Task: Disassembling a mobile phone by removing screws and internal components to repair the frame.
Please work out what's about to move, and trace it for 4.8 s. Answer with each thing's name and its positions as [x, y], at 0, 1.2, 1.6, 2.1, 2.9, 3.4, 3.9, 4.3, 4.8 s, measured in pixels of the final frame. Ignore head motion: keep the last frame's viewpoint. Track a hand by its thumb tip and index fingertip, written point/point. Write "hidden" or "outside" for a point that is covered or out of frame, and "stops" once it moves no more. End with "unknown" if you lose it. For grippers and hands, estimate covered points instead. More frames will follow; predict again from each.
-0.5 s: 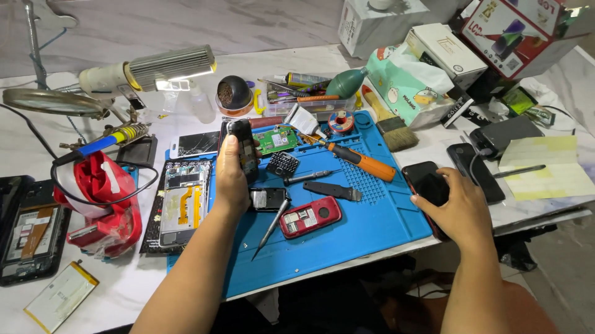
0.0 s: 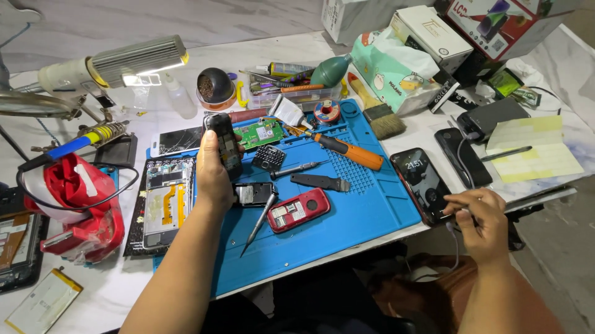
right hand: [457, 211]/[445, 200] [463, 215]/[438, 193] [460, 208]/[436, 189] [467, 197]/[445, 179] [465, 182]/[444, 167] [455, 195]/[432, 173] [459, 195]/[439, 172] [474, 193]/[455, 181] [457, 174]/[452, 172]

